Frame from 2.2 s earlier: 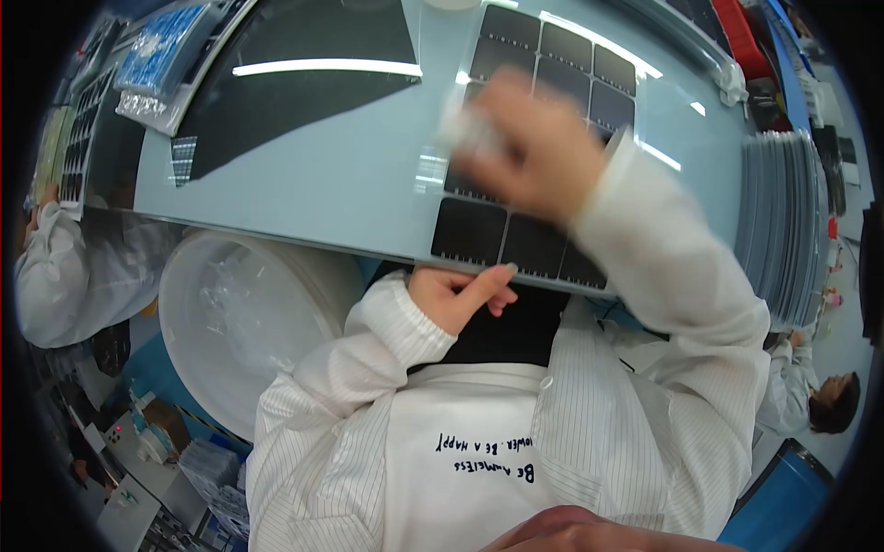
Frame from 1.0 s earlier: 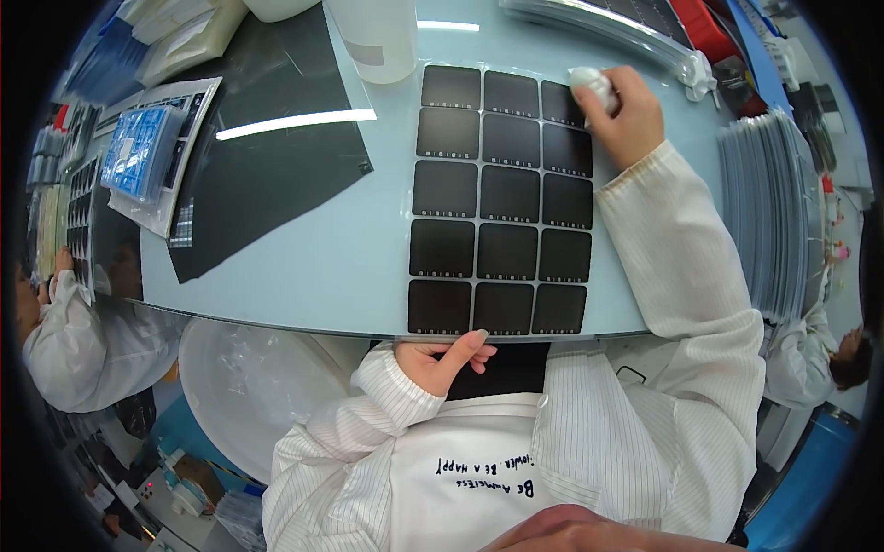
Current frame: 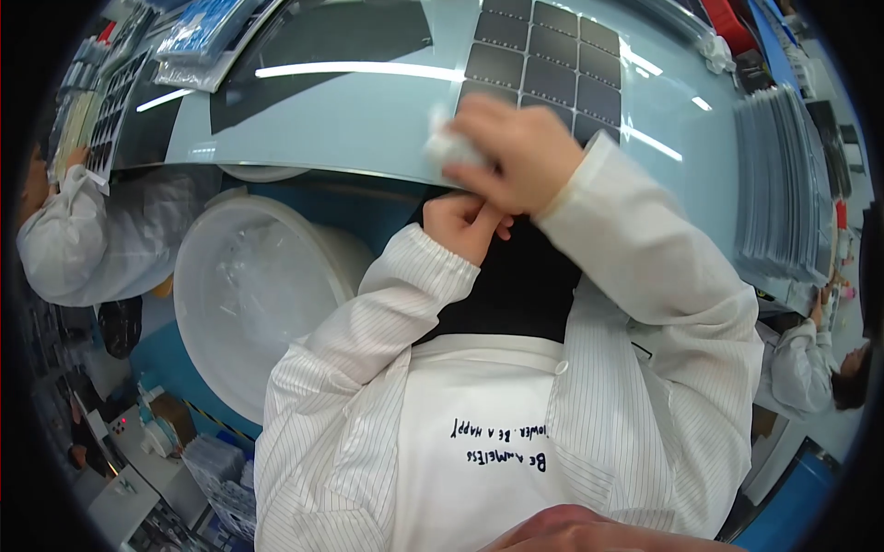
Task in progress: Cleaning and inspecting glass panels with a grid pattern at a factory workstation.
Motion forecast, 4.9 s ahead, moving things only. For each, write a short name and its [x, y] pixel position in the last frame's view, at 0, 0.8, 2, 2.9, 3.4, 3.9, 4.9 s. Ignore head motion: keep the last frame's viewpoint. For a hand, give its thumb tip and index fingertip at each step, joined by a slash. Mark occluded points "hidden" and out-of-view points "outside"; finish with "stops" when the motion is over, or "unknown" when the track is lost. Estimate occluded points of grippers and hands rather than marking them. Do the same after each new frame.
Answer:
crumpled white wiping cloth: [450, 145] [577, 145] [719, 143] stops
clear sheet of dark glass panels: [547, 86] [560, 94] [597, 137] [813, 193] [817, 204] stops
clear sheet of dark glass panels: outside outside outside outside outside outside [608, 205]
left hand: [503, 197]/[506, 214] [505, 202]/[513, 214] [575, 307]/[577, 330] [563, 229]/[570, 241] [552, 160]/[557, 164] [541, 160]/[546, 164] [525, 127]/[513, 81]
right hand: [457, 171]/[458, 131] [576, 160]/[585, 136] [676, 235]/[662, 234] [828, 281]/[824, 278] [743, 102]/[752, 82] [636, 3]/outside [643, 266]/[636, 260]

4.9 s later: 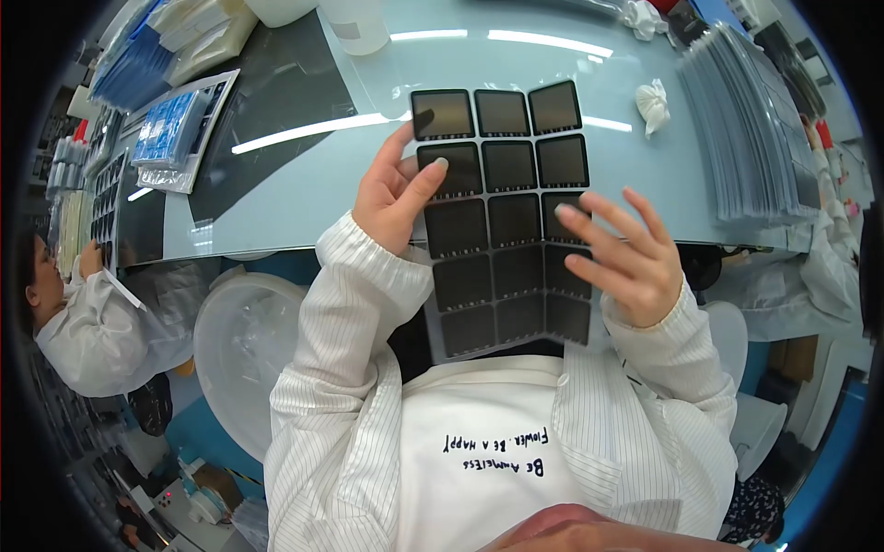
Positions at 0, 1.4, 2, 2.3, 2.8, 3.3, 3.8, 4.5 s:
clear sheet of dark glass panels: [511, 221] [551, 271] [537, 276] [528, 277] [549, 263] [529, 253] [556, 265] [560, 247]
left hand: [438, 167]/[424, 125] [446, 276]/[383, 180] [427, 275]/[351, 180] [414, 273]/[331, 180] [402, 286]/[362, 192] [403, 268]/[399, 248] [447, 292]/[446, 273] [459, 295]/[464, 280]
right hand: [598, 263]/[586, 260] [667, 238]/[657, 231] [661, 243]/[652, 242] [655, 247]/[647, 247] [688, 238]/[680, 228] [698, 220]/[690, 197] [714, 220]/[706, 191] [707, 195]/[696, 167]

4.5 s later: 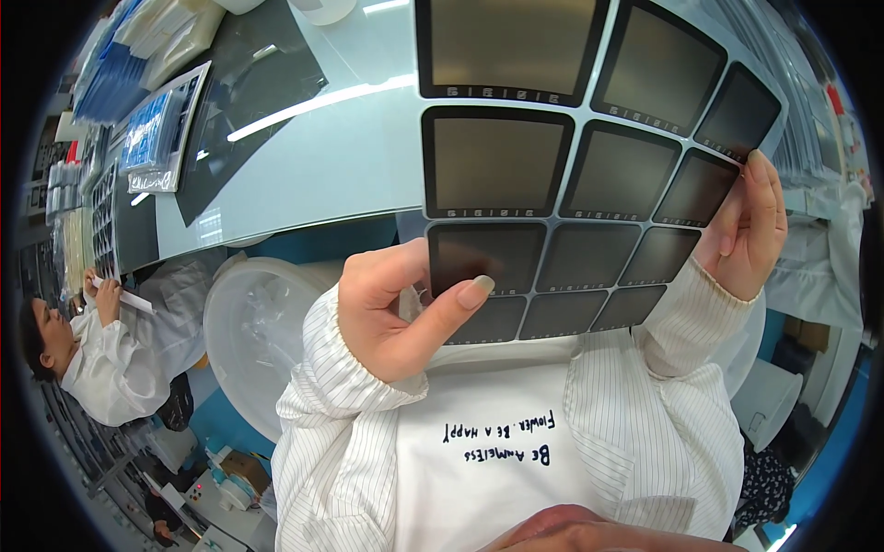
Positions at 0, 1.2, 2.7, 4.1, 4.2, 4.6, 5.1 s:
clear sheet of dark glass panels: [594, 228] [610, 219] [618, 143] [636, 132] [613, 144] [569, 148] [549, 135]
single dark glass panel: hidden [564, 353] [589, 330] [580, 313] [569, 329] [577, 355] [573, 330]
left hand: [475, 291]/[480, 271] [476, 305]/[481, 275] [393, 290]/[392, 274] [462, 311]/[467, 296] [466, 314]/[472, 304] [447, 342]/[481, 301] [441, 330]/[471, 295]
right hand: [757, 169]/[743, 135] [806, 154]/[799, 112] unknown

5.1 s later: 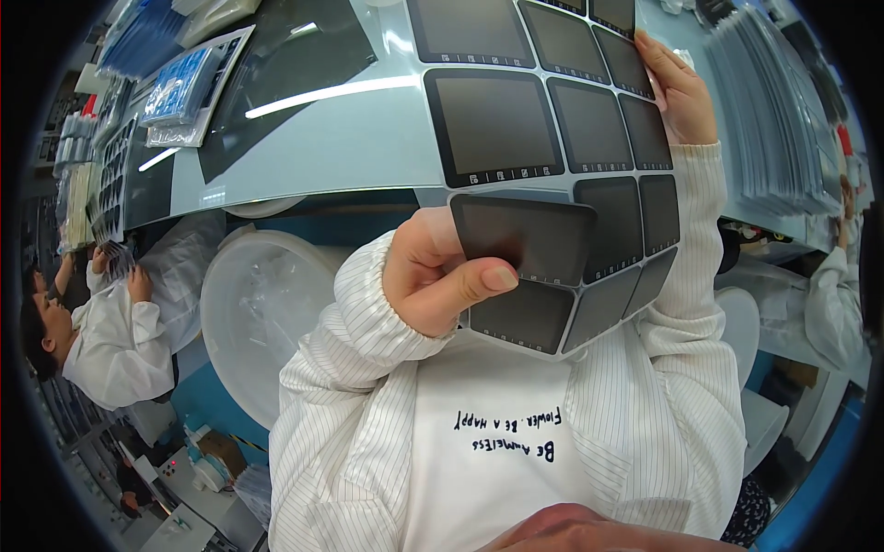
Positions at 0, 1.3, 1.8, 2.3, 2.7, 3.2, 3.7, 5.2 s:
clear sheet of dark glass panels: [591, 128] [687, 151] [641, 112] [581, 91] [576, 80] [553, 87] [623, 89] [620, 168]
single dark glass panel: [602, 309] [650, 248] [610, 217] [560, 209] [547, 336] [516, 251] [545, 182] [431, 263]
left hand: [506, 278]/[529, 252] [459, 248]/[459, 266] [390, 221]/[410, 237] [483, 277]/[484, 169] [545, 385]/[568, 337] [572, 312]/[563, 236] [518, 171]/[526, 152] [421, 171]/[451, 190]

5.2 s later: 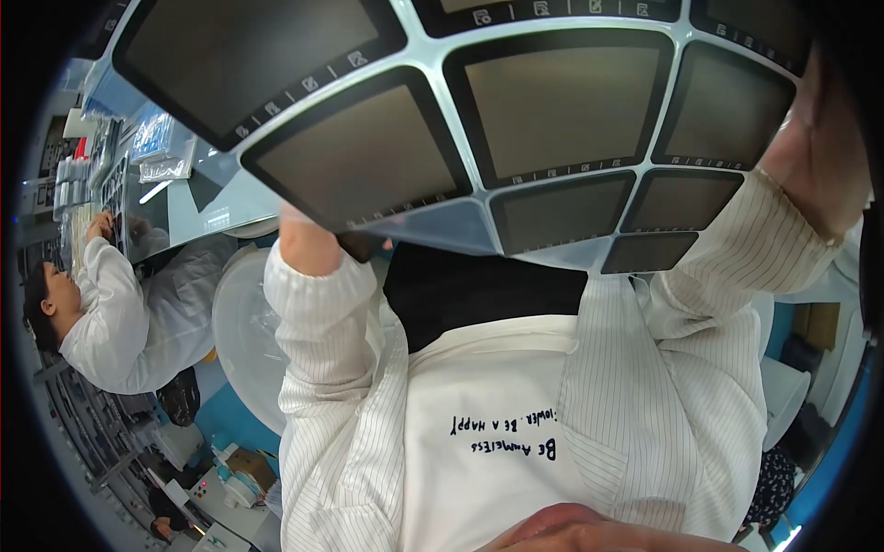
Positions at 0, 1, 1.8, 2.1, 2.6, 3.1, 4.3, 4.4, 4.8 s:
clear sheet of dark glass panels: [552, 110] [517, 134] [490, 164] [492, 168] [489, 166] [479, 149] [481, 52] [477, 53] [469, 52]
single dark glass panel: [359, 246] [367, 332] [351, 330] [352, 329] [349, 327] [331, 318] [355, 279] [347, 263] hidden
left hand: [332, 157]/[371, 171] [394, 265]/[379, 313] [370, 269]/[361, 311] [378, 283]/[359, 315] [377, 282]/[358, 313] [351, 264]/[361, 308] [344, 211]/[379, 260] [343, 210]/[369, 249] [270, 207]/[292, 225]

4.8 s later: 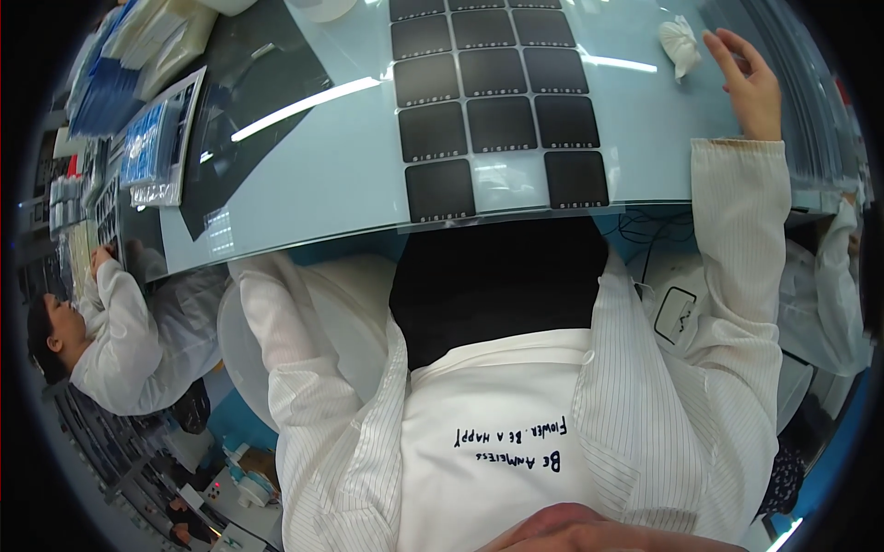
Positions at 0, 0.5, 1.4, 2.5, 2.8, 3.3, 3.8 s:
crumpled white wiping cloth: [678, 46] [682, 46] [682, 43] hidden hidden hidden [706, 37]
clear sheet of dark glass panels: [492, 75] [492, 75] [499, 91] [303, 142] [284, 128] stops
clear sheet of dark glass panels: hidden hidden hidden hidden outside outside [598, 238]
left hand: [281, 233]/[305, 248] [377, 260]/[390, 256] [390, 227]/[447, 284] [249, 276]/[265, 285] [241, 244]/[239, 237] [274, 254]/[308, 210] [524, 237]/[518, 175]
right hand: [712, 46]/[720, 32] [672, 56]/[679, 35] [646, 85]/[648, 50] outside outside outside [689, 251]/[678, 250]

